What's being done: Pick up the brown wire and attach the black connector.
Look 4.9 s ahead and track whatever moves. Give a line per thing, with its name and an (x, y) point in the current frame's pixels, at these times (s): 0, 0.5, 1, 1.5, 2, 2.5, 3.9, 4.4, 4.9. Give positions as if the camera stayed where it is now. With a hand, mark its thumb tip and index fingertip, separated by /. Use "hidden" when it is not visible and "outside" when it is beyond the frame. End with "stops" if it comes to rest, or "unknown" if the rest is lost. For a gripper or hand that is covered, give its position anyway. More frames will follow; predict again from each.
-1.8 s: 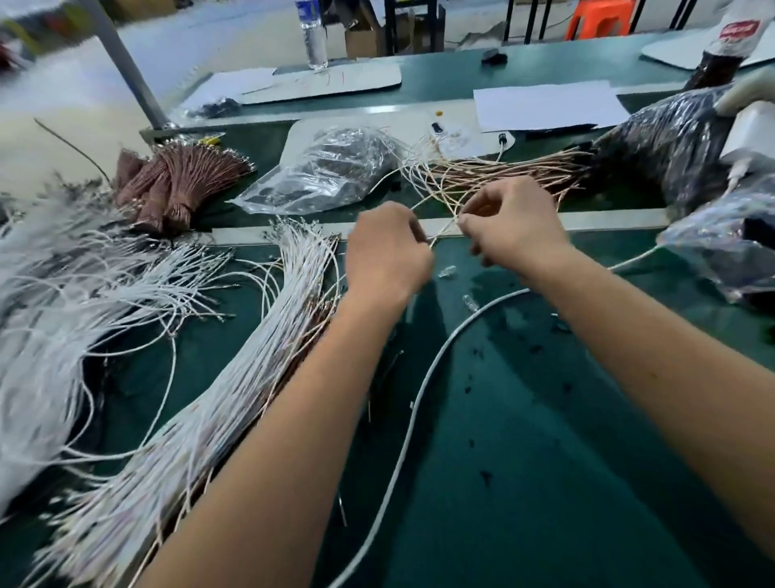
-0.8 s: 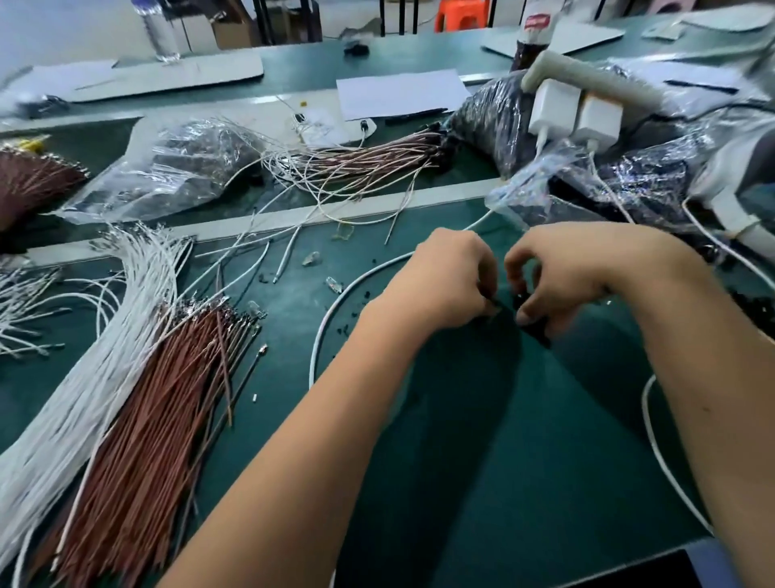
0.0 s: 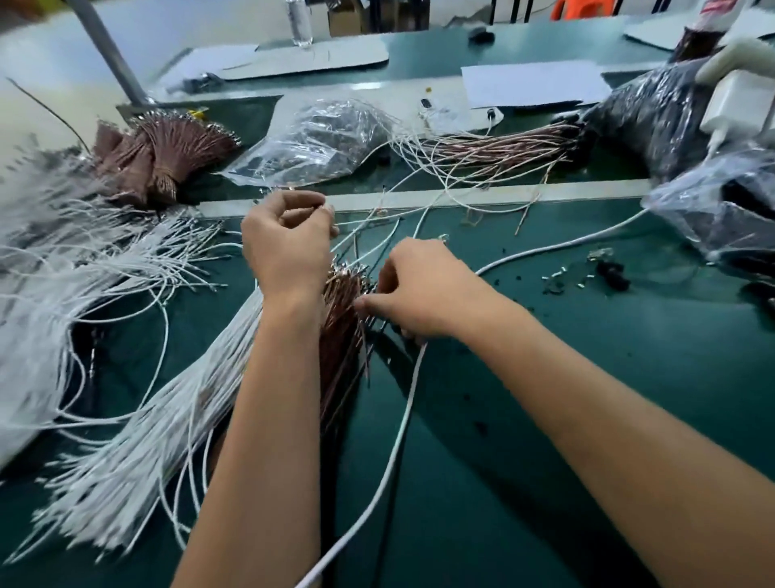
small black connector: hidden hidden (479, 265) (475, 262) (463, 240) (399, 222) hidden (453, 229) (442, 220)
brown wire: (364, 339) (432, 288) (533, 212) (544, 211) (486, 253) (588, 186) (537, 219) (466, 252) (476, 330)
left hand: (328, 212)/(327, 202) (347, 204)/(339, 195) (480, 286)/(478, 263) (482, 280)/(473, 263) (477, 255)/(440, 197) (405, 229)/(359, 217) (493, 277)/(483, 256) (476, 240)/(458, 231) (463, 228)/(445, 223)
right hand: (354, 302)/(394, 306) (408, 260)/(420, 270) (525, 205)/(536, 201) (534, 202)/(542, 204) (483, 264)/(473, 263) (563, 215)/(557, 205) (476, 247)/(487, 249) (466, 257)/(471, 272) (454, 292)/(452, 314)

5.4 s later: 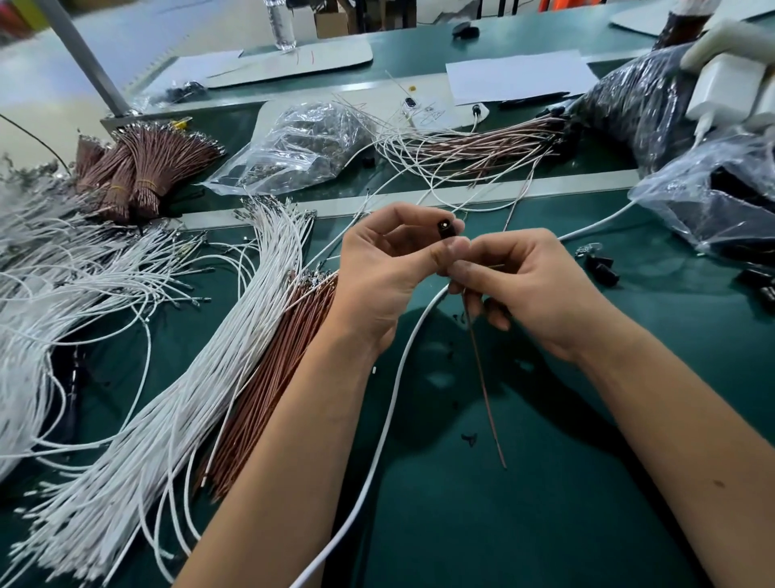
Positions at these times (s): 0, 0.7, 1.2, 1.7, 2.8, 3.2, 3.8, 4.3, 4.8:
small black connector: (446, 228) (457, 226) (453, 230) (452, 227) (452, 222) (447, 220) (458, 227) (463, 231) (444, 212)
brown wire: (476, 346) (499, 334) (523, 342) (527, 337) (544, 340) (546, 338) (472, 244) (478, 249) (455, 247)
left hand: (466, 252)/(450, 226) (459, 239)/(452, 228) (453, 245)/(453, 236) (445, 229)/(458, 232) (455, 247)/(461, 227) (451, 243)/(454, 221) (457, 255)/(459, 221) (468, 261)/(464, 219) (449, 232)/(445, 217)
right hand: (447, 267)/(446, 279) (456, 256)/(449, 265) (456, 255)/(452, 271) (461, 249)/(449, 267) (458, 259)/(457, 271) (459, 263)/(459, 273) (453, 256)/(449, 249) (455, 253)/(448, 244) (456, 258)/(449, 266)

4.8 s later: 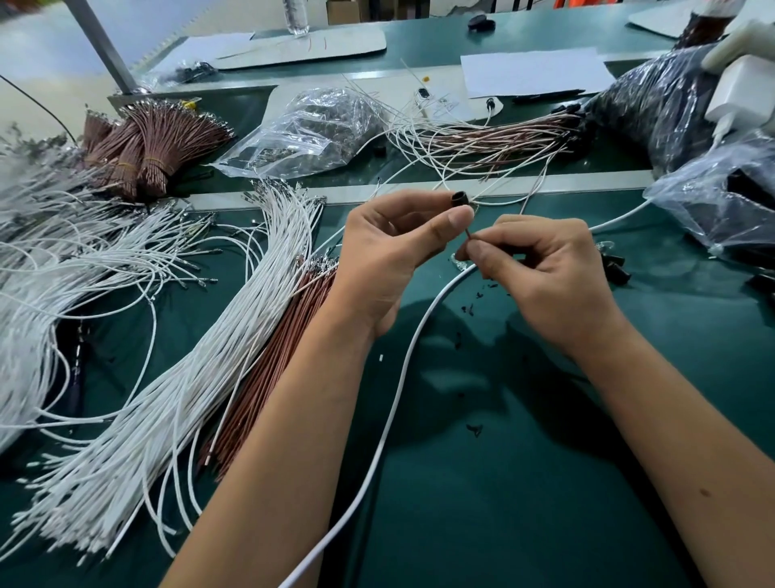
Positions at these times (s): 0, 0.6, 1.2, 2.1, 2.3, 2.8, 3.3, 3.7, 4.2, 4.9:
small black connector: (460, 200) (461, 214) (462, 209) (468, 202) (468, 202) (468, 207) (470, 214) (487, 205) (482, 203) (476, 196)
brown wire: (469, 236) (479, 231) (481, 227) (482, 225) (483, 226) (482, 230) (482, 232) (497, 223) (495, 221) (492, 208)
left hand: (465, 221)/(461, 206) (469, 226)/(469, 223) (473, 226)/(472, 220) (478, 222)/(473, 208) (478, 222)/(474, 207) (476, 217)/(474, 209) (472, 220)/(472, 215) (486, 228)/(481, 208) (486, 224)/(484, 201) (479, 222)/(477, 203)
right hand: (469, 248)/(461, 256) (480, 244)/(473, 259) (474, 238)/(465, 243) (483, 233)/(483, 230) (484, 231)/(484, 231) (483, 235)/(484, 239) (482, 238)/(487, 246) (482, 232)/(484, 228) (485, 228)/(481, 223) (499, 216)/(490, 213)

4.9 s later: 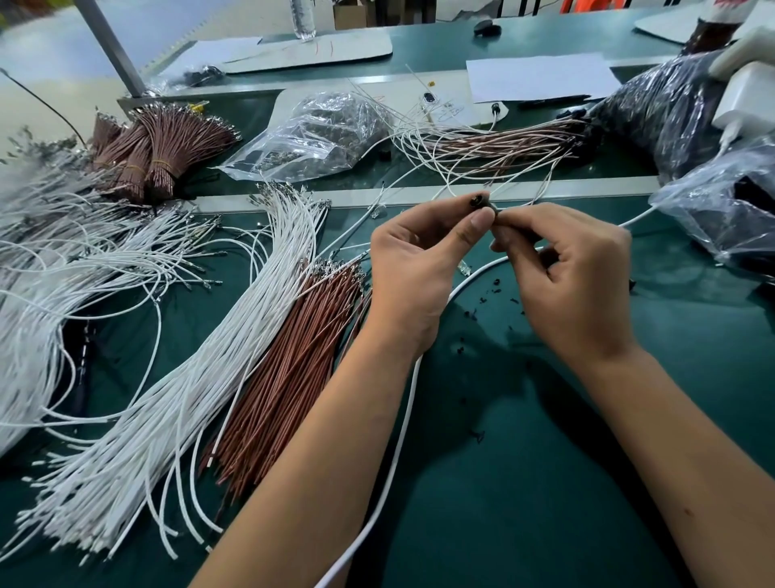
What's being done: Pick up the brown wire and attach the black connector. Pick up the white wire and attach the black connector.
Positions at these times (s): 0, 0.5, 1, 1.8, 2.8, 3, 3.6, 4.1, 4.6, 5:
small black connector: (481, 201) (478, 202) (476, 205) (461, 216) (357, 214) (340, 214) (362, 236) (399, 224) (447, 259) (451, 227)
brown wire: (496, 213) (495, 220) (493, 225) (482, 236) (372, 372) (353, 373) (379, 333) (378, 337) (387, 350) (394, 362)
white wire: hidden hidden hidden hidden (363, 236) (381, 214) (384, 224) (523, 185) (615, 135) (562, 188)
left hand: (483, 228)/(482, 209) (484, 227)/(480, 207) (481, 230)/(476, 209) (464, 222)/(459, 214) (310, 197)/(321, 203) (356, 213)/(345, 214) (375, 242)/(359, 227) (420, 231)/(406, 228) (465, 272)/(456, 261) (474, 241)/(463, 231)
right hand: (504, 222)/(494, 218) (509, 218)/(503, 219) (505, 227)/(499, 230) (496, 240)/(494, 245) (374, 233)/(369, 228) (391, 212)/(382, 207) (399, 214)/(389, 218) (571, 162)/(552, 144) (640, 116)/(651, 102) (499, 195)/(494, 227)

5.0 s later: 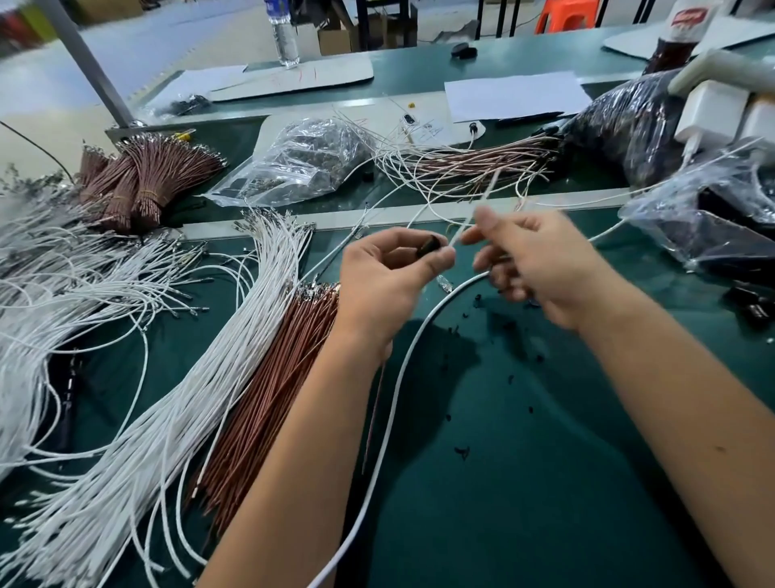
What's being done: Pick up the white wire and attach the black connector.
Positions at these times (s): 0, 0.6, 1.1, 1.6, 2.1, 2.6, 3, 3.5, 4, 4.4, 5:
small black connector: (429, 247) (437, 262) (450, 268) (451, 267) (454, 267) (455, 266) (461, 268) (447, 228) (423, 227) (420, 228) (446, 242)
brown wire: (379, 382) (369, 382) hidden hidden hidden hidden hidden hidden (405, 365) (421, 336) (426, 339)
white wire: (533, 206) (582, 180) (584, 179) (582, 176) (589, 173) (585, 177) (579, 166) (440, 184) (433, 251) (454, 312) (466, 388)
left hand: (451, 259)/(441, 250) (433, 271)/(437, 268) (456, 290)/(460, 268) (457, 289)/(456, 265) (455, 288)/(455, 265) (458, 288)/(456, 265) (461, 289)/(459, 271) (460, 244)/(452, 233) (439, 245)/(423, 232) (440, 243)/(420, 235) (460, 261)/(444, 244)
right hand: (474, 215)/(471, 244) (524, 220)/(524, 209) (530, 210)/(535, 199) (518, 202)/(521, 200) (508, 212)/(507, 209) (488, 227)/(488, 230) (470, 256)/(472, 263) (452, 260)/(450, 262) (443, 295)/(445, 320) (452, 372)/(460, 389) (450, 282)/(453, 300)

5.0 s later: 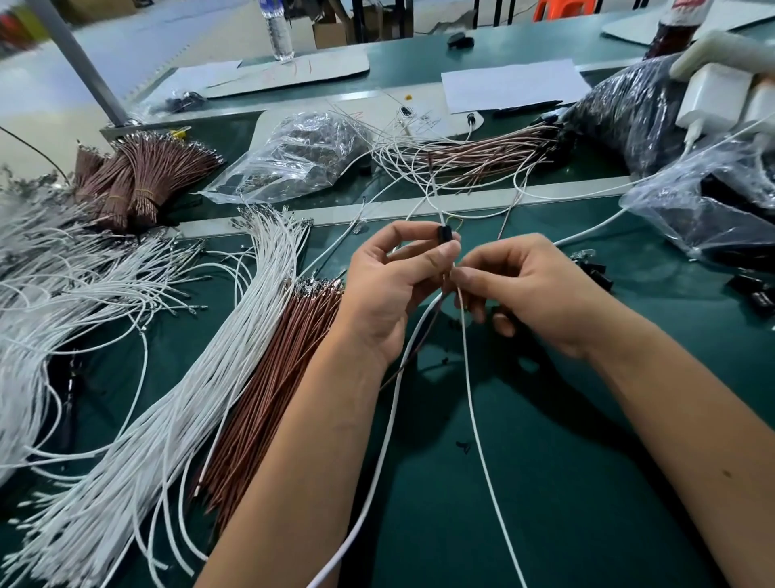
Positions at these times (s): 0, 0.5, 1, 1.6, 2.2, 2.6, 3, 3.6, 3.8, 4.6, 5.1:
small black connector: (444, 234) (442, 229) (449, 227) (453, 226) (460, 228) (457, 224) (461, 225) (464, 244) stops
brown wire: (426, 333) (426, 325) (431, 328) (423, 326) (413, 332) (418, 332) (433, 338) (389, 365) stops
white wire: (467, 382) (469, 385) (479, 386) (475, 386) (464, 392) (460, 392) (469, 392) (453, 404) stops
left hand: (458, 253)/(442, 237) (456, 251)/(441, 234) (461, 249)/(446, 231) (466, 253)/(446, 232) (468, 256)/(457, 229) (466, 251)/(456, 227) (466, 252)/(456, 231) (480, 272)/(463, 237) (477, 270)/(460, 235) (478, 269)/(461, 234) (476, 272)/(461, 240)
right hand: (449, 275)/(453, 294) (456, 275)/(447, 284) (454, 288)/(457, 291) (461, 266)/(452, 264) (458, 249)/(457, 240) (460, 247)/(461, 241) (463, 260)/(466, 254) (466, 252)/(462, 241) (470, 248)/(464, 239) (469, 253)/(466, 247) (466, 254)/(462, 246)

